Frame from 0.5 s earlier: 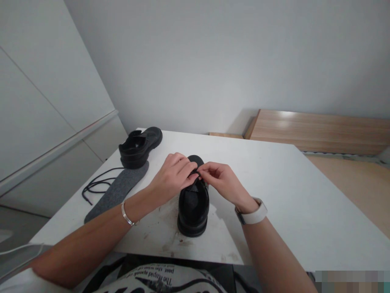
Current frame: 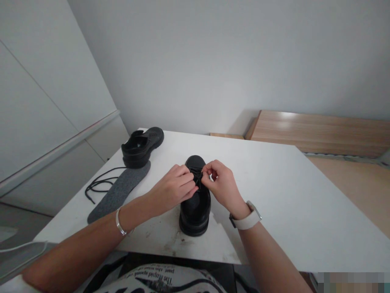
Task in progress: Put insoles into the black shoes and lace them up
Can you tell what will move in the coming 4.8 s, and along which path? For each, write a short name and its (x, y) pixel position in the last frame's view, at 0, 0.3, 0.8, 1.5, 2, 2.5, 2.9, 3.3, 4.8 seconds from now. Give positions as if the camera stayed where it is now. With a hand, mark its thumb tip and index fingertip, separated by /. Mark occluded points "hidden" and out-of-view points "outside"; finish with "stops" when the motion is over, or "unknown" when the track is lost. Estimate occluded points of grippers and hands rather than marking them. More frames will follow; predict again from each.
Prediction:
black leather shoe: (196, 199) (194, 196) (199, 190) (235, 156) (231, 157) stops
black leather shoe: (143, 147) (143, 147) (144, 146) (168, 162) (190, 185) (188, 191) (188, 191) (188, 191) (188, 196)
gray insole: (120, 190) (120, 190) (120, 190) (120, 190) (120, 190) (125, 189) (128, 188) (172, 193) (217, 188)
left hand: (198, 186)/(189, 192) (166, 163)/(166, 151) (143, 153)/(137, 153) (165, 174)/(162, 172) (195, 219)/(195, 207) unknown
right hand: (205, 174)/(203, 174) (203, 188)/(195, 186) (201, 219)/(204, 225) (238, 168)/(238, 170) (233, 170)/(234, 159) (232, 175)/(233, 162) (231, 177)/(228, 167) (164, 217)/(181, 167) (225, 199)/(221, 188)

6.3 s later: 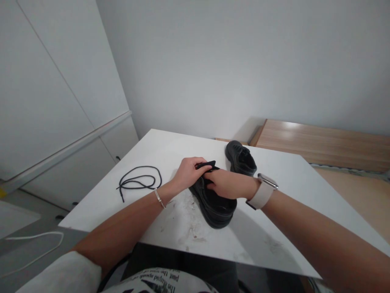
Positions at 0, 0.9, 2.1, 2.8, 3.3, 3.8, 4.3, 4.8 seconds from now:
black shoelace: (139, 180) (139, 180) (162, 192) (196, 189) (154, 177) (201, 214) (234, 206) (169, 227)
left hand: (211, 166)/(210, 169) (216, 166)/(216, 167) (167, 186)/(162, 191) (156, 166)/(156, 169) (125, 142)/(123, 140) (172, 236)/(182, 234) (165, 197)/(172, 195) (193, 202)/(205, 198)
right hand: (209, 185)/(205, 182) (210, 201)/(203, 195) (183, 214)/(179, 188) (260, 188)/(247, 190) (301, 188)/(303, 189) (225, 176)/(213, 175) (281, 168)/(272, 175) (179, 211)/(172, 220)

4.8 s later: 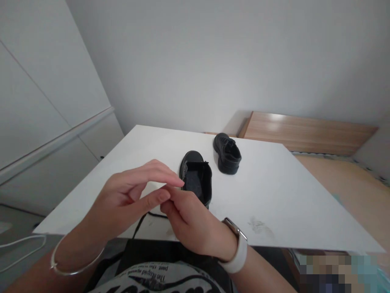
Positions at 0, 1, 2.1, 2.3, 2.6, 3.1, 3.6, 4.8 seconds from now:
black shoelace: (145, 218) (179, 192) (193, 149) (194, 157) (180, 163) (191, 159) stops
right hand: (161, 203)/(153, 213) (259, 95)/(243, 90) (302, 149)/(292, 152) unknown

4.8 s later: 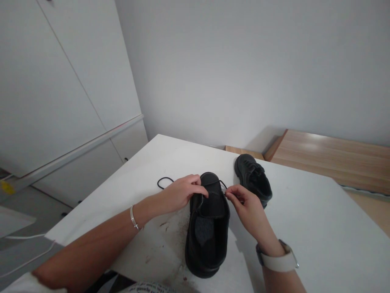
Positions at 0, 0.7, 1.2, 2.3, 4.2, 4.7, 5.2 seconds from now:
black leather shoe: (207, 225) (206, 226) (206, 226) (213, 239) hidden (211, 227) (211, 223)
black shoelace: (207, 186) (219, 182) (166, 182) (199, 198) hidden hidden hidden
left hand: (195, 189)/(207, 198) (202, 193)/(200, 198) (203, 190)/(204, 191) (217, 187)/(216, 188) unknown
right hand: (226, 192)/(226, 195) (226, 192)/(225, 196) (218, 193)/(218, 186) (213, 186)/(214, 184) unknown

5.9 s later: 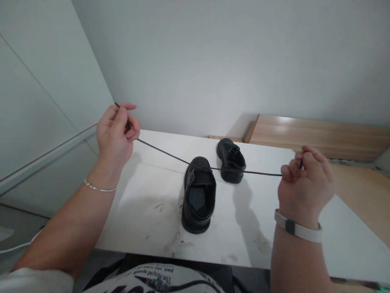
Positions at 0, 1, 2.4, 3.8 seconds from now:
black shoelace: (202, 168) (203, 173) (204, 172) (211, 140)
left hand: (131, 107)/(133, 109) (188, 174)/(190, 177) (193, 175)/(193, 178) (219, 119)/(217, 118)
right hand: (301, 155)/(305, 151) (219, 177)/(217, 178) (214, 177)/(208, 178) (221, 107)/(218, 110)

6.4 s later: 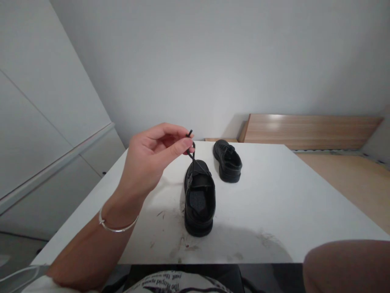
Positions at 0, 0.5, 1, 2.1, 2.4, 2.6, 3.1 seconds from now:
black shoelace: (194, 157) (192, 158) (193, 158) (201, 174) stops
left hand: (193, 142)/(188, 137) (192, 144)/(190, 138) (198, 147)/(198, 145) (180, 170)/(180, 172) (187, 178)/(189, 180) stops

